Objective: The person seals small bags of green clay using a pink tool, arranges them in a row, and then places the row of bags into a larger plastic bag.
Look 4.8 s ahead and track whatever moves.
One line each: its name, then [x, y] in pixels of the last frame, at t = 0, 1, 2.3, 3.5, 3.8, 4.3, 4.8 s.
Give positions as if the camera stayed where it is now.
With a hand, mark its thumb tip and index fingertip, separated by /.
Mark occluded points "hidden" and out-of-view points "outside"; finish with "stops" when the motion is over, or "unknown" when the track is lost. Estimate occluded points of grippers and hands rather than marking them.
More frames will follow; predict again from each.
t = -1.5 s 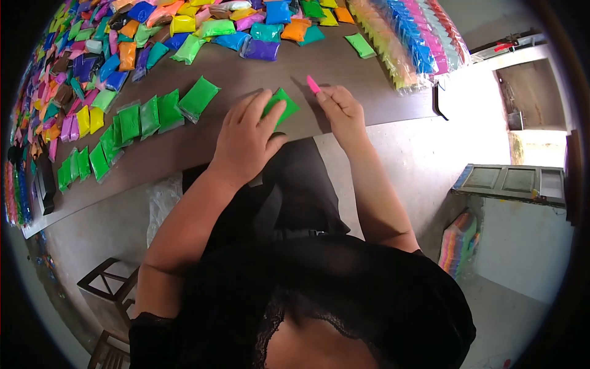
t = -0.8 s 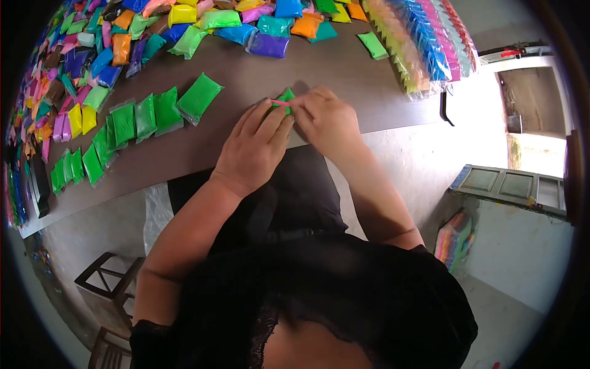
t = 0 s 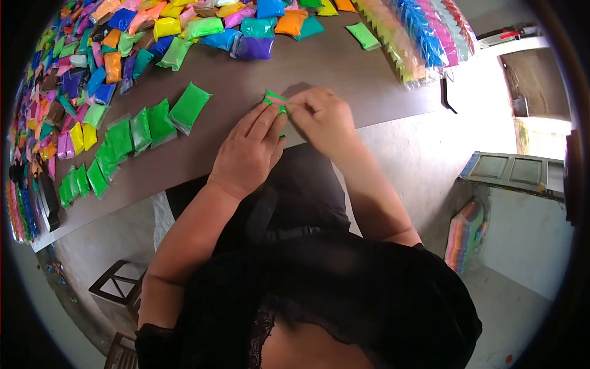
pink sealing tool: [277, 101] [287, 101] [265, 123] [298, 87] [269, 111] [279, 80] [304, 67]
left hand: [279, 141]/[282, 118] [281, 141]/[284, 119] [263, 157]/[272, 134] [263, 154]/[275, 135] [264, 157]/[275, 133] [265, 154]/[277, 134] [285, 166]/[293, 126]
right hand: [293, 106]/[293, 104] [297, 108]/[299, 106] [279, 123]/[281, 124] [309, 97]/[308, 95] [282, 113]/[286, 112] [292, 86]/[295, 86] [314, 76]/[316, 75]

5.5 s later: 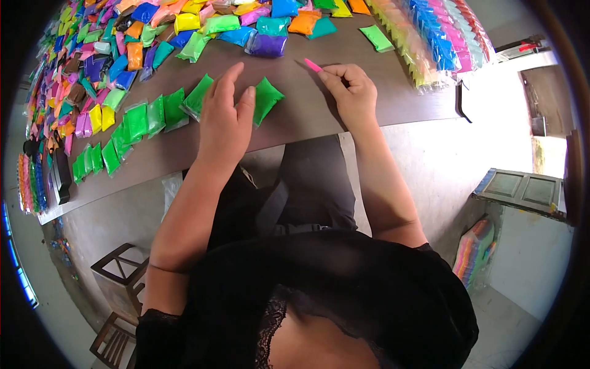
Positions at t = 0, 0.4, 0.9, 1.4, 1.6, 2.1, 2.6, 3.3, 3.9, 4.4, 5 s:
pink sealing tool: [313, 65] [311, 66] [310, 69] [266, 116] [266, 109] [284, 71] [279, 94] [273, 81] [272, 102] [260, 109] [273, 110]
left hand: [250, 90]/[240, 66] [284, 125]/[258, 79] [272, 157]/[269, 121] [267, 146]/[272, 125] [265, 145]/[272, 125] [267, 147]/[274, 124] stops
right hand: [322, 74]/[325, 72] [319, 75]/[322, 73] [317, 76]/[321, 74] [280, 119]/[280, 113] [278, 110]/[281, 108] [293, 78]/[296, 77] [287, 103]/[289, 102] [281, 84]/[284, 82] [285, 106]/[288, 103] [271, 110]/[273, 109] [286, 113]/[288, 111]

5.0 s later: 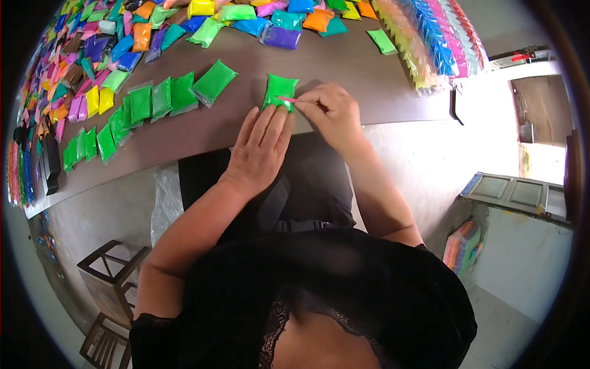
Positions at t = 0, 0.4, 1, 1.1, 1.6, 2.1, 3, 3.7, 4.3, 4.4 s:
pink sealing tool: [288, 100] [304, 77] [318, 69] [316, 69] [313, 71] [330, 62] hidden [324, 68] stops
green clay bag: [279, 92] [280, 92] [289, 95] [290, 95] [291, 103] [290, 102] [296, 103] [283, 79] stops
green clay bag: [214, 81] [214, 81] [214, 81] [214, 81] [214, 81] [214, 81] [214, 81] [239, 87] hidden hidden
left hand: [280, 139]/[289, 114] [280, 140]/[292, 114] [299, 124]/[291, 77] [301, 126]/[291, 78] [307, 124]/[294, 77] [306, 124]/[294, 71] [308, 130]/[300, 79] [247, 88]/[232, 56] [271, 116]/[242, 73] [279, 113]/[252, 68]
right hand: [300, 104]/[302, 102] [311, 87]/[312, 88] [324, 78]/[326, 77] [323, 79]/[325, 78] [321, 79]/[323, 80] [335, 74]/[335, 76] unknown

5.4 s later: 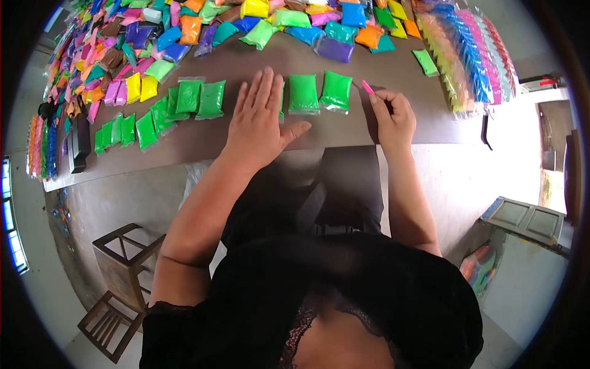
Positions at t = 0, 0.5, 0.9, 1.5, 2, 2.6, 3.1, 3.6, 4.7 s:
pink sealing tool: [368, 89] [408, 68] stops
green clay bag: [336, 91] [336, 91] [319, 76] [322, 72] [317, 72] hidden hidden [312, 80] [339, 80]
green clay bag: [303, 94] [303, 94] [295, 99] [278, 90] [278, 90] [278, 90] [278, 90] [278, 90] [263, 81]
green clay bag: [279, 103] [268, 104] [258, 104] [240, 105] stops
green clay bag: [211, 100] [211, 100] [211, 100] [228, 98] [244, 97] [225, 101] [224, 113] [237, 117] [226, 101]
green clay bag: [188, 96] [188, 96] [188, 96] [188, 96] [188, 96] [188, 96] [167, 93] [195, 106] [195, 106]
left hand: [305, 126]/[278, 76] [304, 135]/[283, 83] [301, 135]/[274, 79] [280, 134]/[243, 80] [261, 122]/[229, 75] [221, 116]/[215, 87] [203, 120]/[196, 87] [253, 138]/[233, 93] [218, 102]/[208, 74]
right hand: [374, 97]/[377, 97] [370, 86]/[370, 70] [300, 118]/[286, 80] [300, 121]/[298, 77] [297, 125]/[292, 81] unknown

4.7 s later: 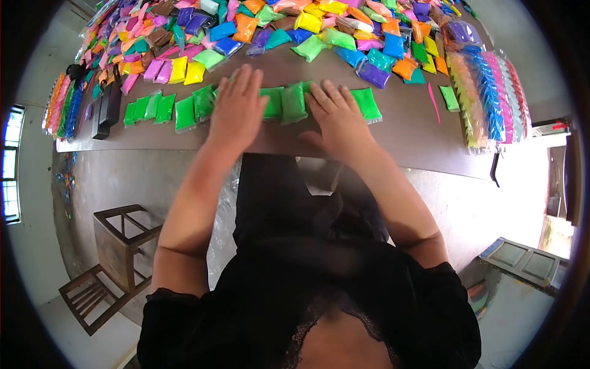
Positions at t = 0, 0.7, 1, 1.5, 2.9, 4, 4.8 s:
green clay bag: [366, 105] [366, 105] [366, 105] [382, 102] [367, 108] stops
green clay bag: [309, 91] [355, 128] [332, 108] [341, 108] stops
green clay bag: [294, 102] [320, 108] [318, 112] [316, 110] [323, 102] [317, 109] [317, 109]
green clay bag: [271, 102] [270, 97] [272, 97] [278, 106] hidden [291, 103] [291, 103]
green clay bag: [205, 100] [205, 100] [205, 100] [205, 100] [205, 100] [251, 102] [242, 103]
green clay bag: [203, 103] [203, 103] [203, 103] [203, 103] [203, 103] [203, 103] [222, 98]
left hand: [263, 102]/[259, 74] [314, 130]/[319, 99] [311, 132]/[318, 95] [286, 126]/[281, 78] [271, 129]/[262, 96] [272, 125]/[245, 83] [247, 129]/[224, 95]
right hand: [303, 134]/[309, 93] [348, 148]/[358, 120] [334, 130]/[334, 102] [389, 120]/[395, 97] [279, 149]/[276, 98] [379, 129]/[391, 104] [377, 131]/[386, 107]

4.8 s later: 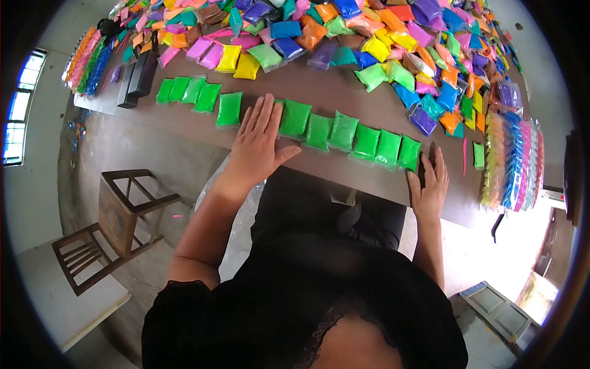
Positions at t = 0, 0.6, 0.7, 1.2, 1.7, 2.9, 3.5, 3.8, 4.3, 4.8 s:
green clay bag: [229, 109] [263, 113] [263, 113] [264, 116] [264, 116] [264, 116] [264, 116] [259, 104] [251, 103] [252, 107]
green clay bag: [207, 97] [207, 97] [207, 97] [239, 102] [231, 106] [231, 106] [245, 104] [228, 93] [227, 98] [227, 98]
green clay bag: [194, 89] [194, 89] [194, 89] [194, 89] [198, 87] [204, 109] [228, 103] [206, 106] stops
left hand: [296, 147]/[280, 105] [278, 136]/[260, 94] [275, 137]/[257, 95] [252, 120]/[234, 91] [216, 100]/[199, 79] [196, 111]/[201, 89] [253, 120]/[241, 86] [259, 119]/[264, 98] [272, 144]/[276, 110] [187, 95]/[183, 77]
right hand: [411, 175]/[425, 156] [412, 173]/[424, 156] [412, 174]/[424, 156] [412, 173]/[425, 156] [413, 173]/[425, 156] [414, 171]/[425, 154] [414, 170]/[425, 154] [413, 172]/[425, 156] [349, 174]/[360, 141] [410, 169]/[425, 149]

